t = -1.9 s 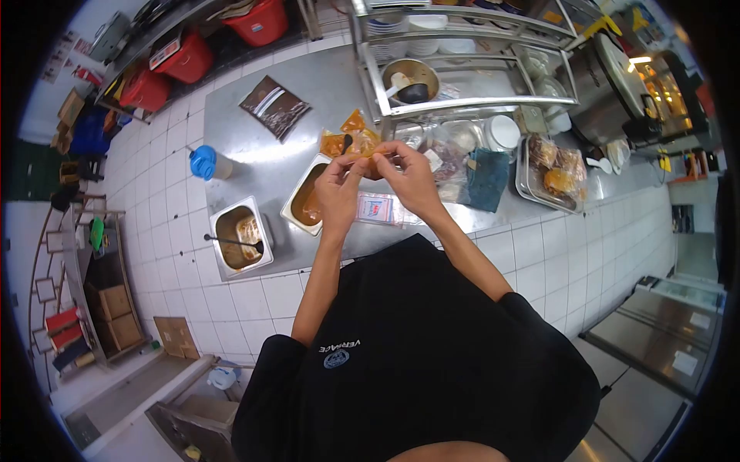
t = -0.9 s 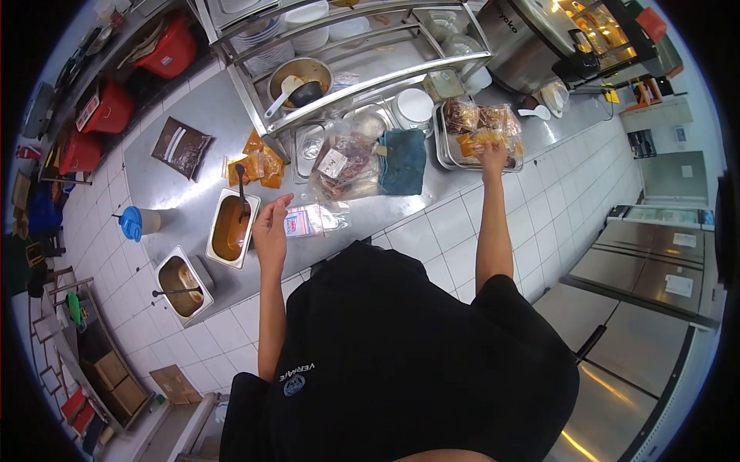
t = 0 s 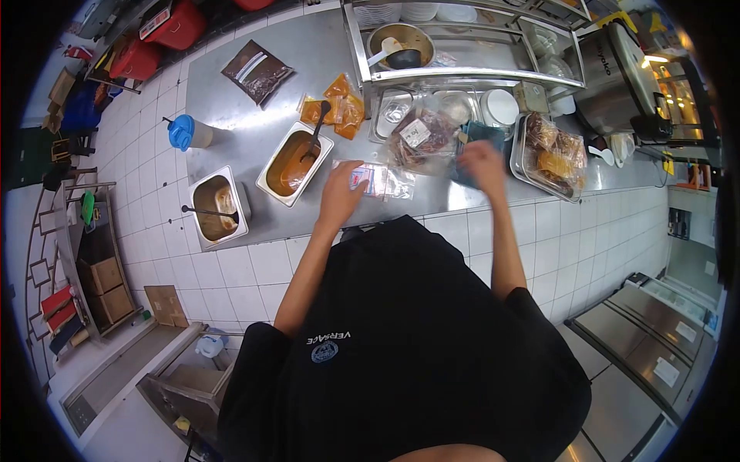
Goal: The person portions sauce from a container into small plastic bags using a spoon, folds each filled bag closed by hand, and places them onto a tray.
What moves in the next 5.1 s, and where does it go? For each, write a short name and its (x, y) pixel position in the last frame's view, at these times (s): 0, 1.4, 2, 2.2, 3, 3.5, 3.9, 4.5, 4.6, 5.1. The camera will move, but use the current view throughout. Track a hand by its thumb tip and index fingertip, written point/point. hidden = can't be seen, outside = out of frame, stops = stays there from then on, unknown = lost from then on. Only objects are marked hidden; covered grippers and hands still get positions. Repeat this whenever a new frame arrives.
small clear plastic sauce bag: hidden (413, 169) (383, 185) (374, 186) (372, 178) (354, 188) (356, 176) (346, 182) (339, 192) (278, 208)
left hand: (365, 181)/(360, 163) (389, 175)/(392, 173) (381, 184)/(379, 184) (374, 187)/(373, 186) (370, 179)/(363, 184) (349, 182)/(346, 183) (347, 182)/(349, 179) (331, 190)/(328, 182) (332, 200)/(328, 185) (297, 204)/(299, 200)
right hand: (466, 151)/(464, 148) (420, 169)/(434, 157) (385, 178)/(383, 176) (382, 180)/(377, 178) (374, 173)/(381, 177) (361, 195)/(359, 189) (363, 167)/(364, 167) (354, 176)/(349, 175) (345, 185)/(339, 185) (316, 116)/(333, 115)

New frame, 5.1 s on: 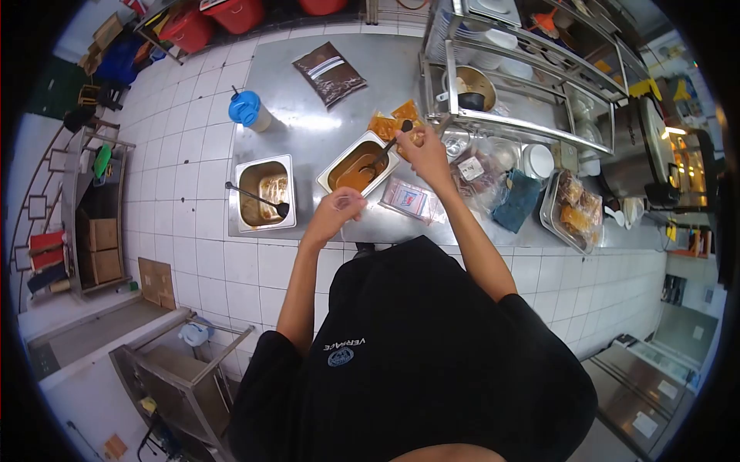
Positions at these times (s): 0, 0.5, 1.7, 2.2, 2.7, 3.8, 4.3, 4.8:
small clear plastic sauce bag: (345, 208) (334, 198) (351, 241) (353, 231) (338, 173) (347, 165) (352, 157) (341, 159)
black long-handled spoon: (387, 148) (385, 158) (398, 164) (404, 158) (405, 143) (402, 144) (397, 141) (397, 132)
left hand: (367, 208)/(366, 205) (340, 190)/(336, 188) (352, 223)/(342, 212) (363, 228)/(356, 213) (357, 175)/(337, 159) (364, 172)/(344, 149) (366, 168)/(347, 148) (358, 162)/(338, 142)
right hand: (402, 131)/(413, 135) (395, 163)/(392, 158) (424, 158)/(412, 160) (431, 153)/(418, 155) (438, 137)/(424, 139) (438, 132)/(424, 137) (422, 129)/(411, 134) (422, 124)/(411, 127)

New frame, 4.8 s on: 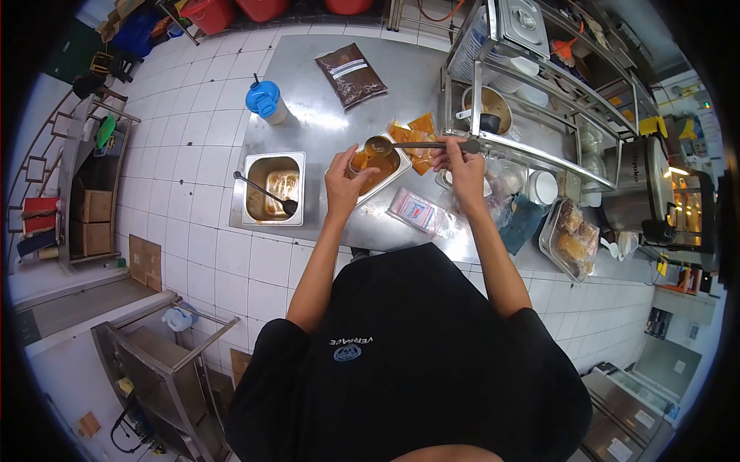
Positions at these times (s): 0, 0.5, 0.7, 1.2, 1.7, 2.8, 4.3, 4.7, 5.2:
small clear plastic sauce bag: (358, 164) (364, 158) (376, 157) (419, 152) (457, 156) (575, 232) hidden hidden hidden
black long-handled spoon: (419, 146) (390, 134) stops
left hand: (375, 170)/(357, 147) (377, 164)/(357, 133) (390, 163)/(369, 128) (405, 143)/(406, 138) (445, 149)/(446, 147) (480, 209)/(475, 204) (426, 231)/(430, 204) (432, 232)/(434, 213) (440, 226)/(438, 221)
right hand: (446, 142)/(434, 143) (394, 158)/(411, 136) (386, 166)/(390, 159) (438, 151)/(433, 148) (474, 163)/(474, 156) (573, 234)/(572, 235) (454, 228)/(460, 227) (461, 228)/(466, 228) (463, 229)/(464, 231)

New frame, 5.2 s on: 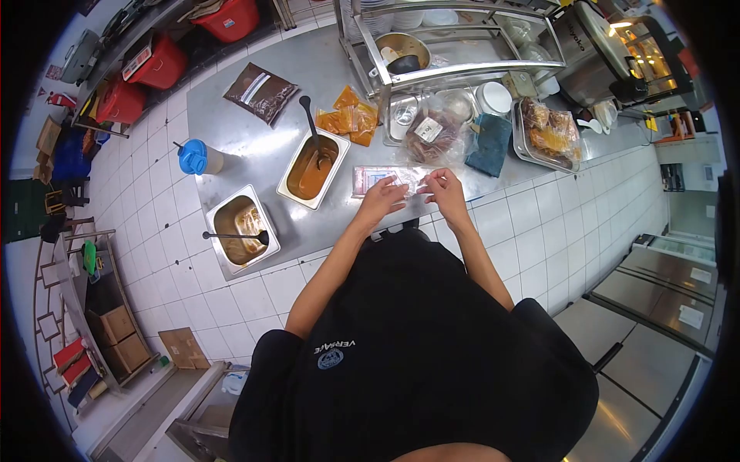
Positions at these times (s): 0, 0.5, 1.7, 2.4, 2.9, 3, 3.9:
small clear plastic sauce bag: (414, 182) (403, 181) (361, 185) (346, 185) (312, 211) (313, 233) (284, 197)
black long-handled spoon: (313, 128) (313, 128) (313, 128) (313, 128) (313, 128) (313, 128) (332, 153)
left hand: (403, 186)/(401, 182) (382, 180)/(385, 179) (360, 194)/(355, 197) (342, 192)/(343, 190) (329, 216)/(326, 190) (331, 230)/(337, 215) (296, 188)/(291, 191)
right hand: (427, 177)/(430, 178) (416, 170)/(430, 164) (365, 187)/(373, 188) (350, 171)/(348, 176) (316, 204)/(314, 208) (301, 223)/(311, 225) (338, 155)/(337, 149)

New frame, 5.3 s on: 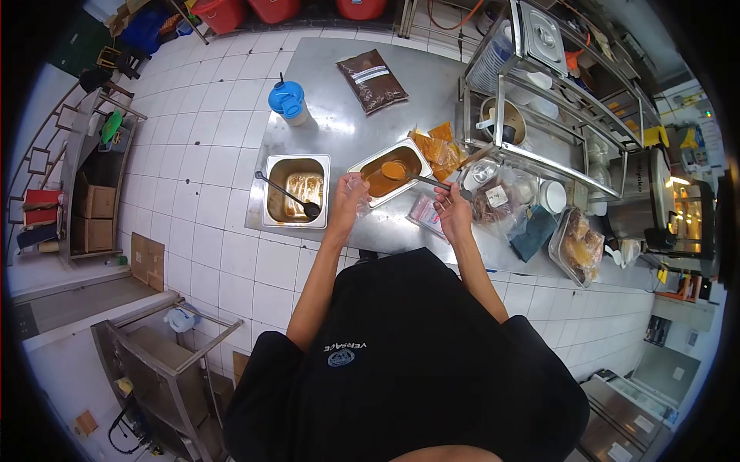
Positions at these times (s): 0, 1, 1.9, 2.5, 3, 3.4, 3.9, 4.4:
small clear plastic sauce bag: (357, 194) (368, 177) (380, 171) (381, 165) (392, 162) (417, 160) (433, 159) (474, 188)
black long-handled spoon: (429, 181) (435, 177) (444, 167) (444, 160) (424, 143) stops
left hand: (365, 183)/(360, 178) (384, 182)/(368, 161) (399, 178)/(384, 158) (392, 173)/(377, 155) (406, 169)/(387, 148) (411, 157)/(405, 148) (434, 146)/(431, 145) (488, 181)/(486, 181)
right hand: (457, 184)/(444, 183) (464, 182)/(452, 181) (475, 165)/(461, 164) (471, 160)/(459, 159) (410, 173)/(418, 155) (439, 154)/(438, 154) (463, 159)/(462, 155) (505, 193)/(506, 188)

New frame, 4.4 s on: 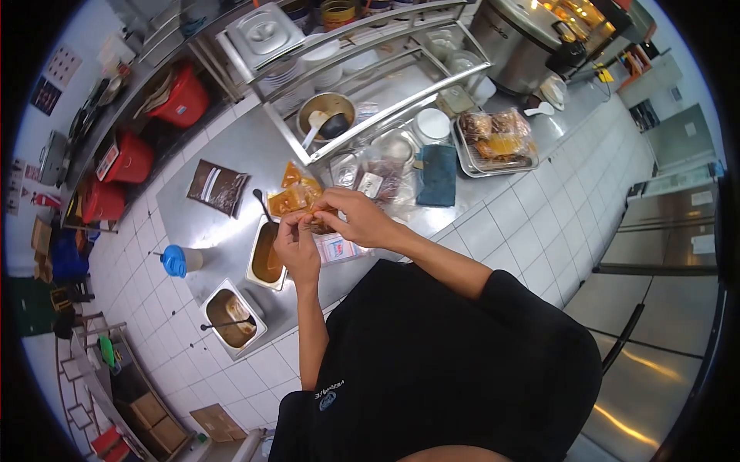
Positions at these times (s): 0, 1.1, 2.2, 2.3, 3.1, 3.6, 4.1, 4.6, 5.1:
small clear plastic sauce bag: (318, 219) (499, 146) stops
small clear plastic sauce bag: hidden hidden (362, 238) (365, 238) (385, 232) (390, 227) (374, 233) (375, 241) (364, 242)
left hand: (307, 216)/(308, 215) (334, 231)/(333, 225) (361, 255)/(348, 228) (359, 254)/(345, 228) (380, 250)/(376, 239) (379, 232)/(384, 231) (373, 231)/(374, 232) (371, 235)/(371, 237) (360, 235)/(356, 239)
right hand: (320, 217)/(319, 211) (443, 176)/(454, 176) (371, 236)/(378, 232) (372, 234)/(378, 233) (398, 224)/(403, 225) (404, 217)/(404, 210) (374, 229)/(383, 221) (375, 233)/(378, 237) (364, 230)/(372, 230)

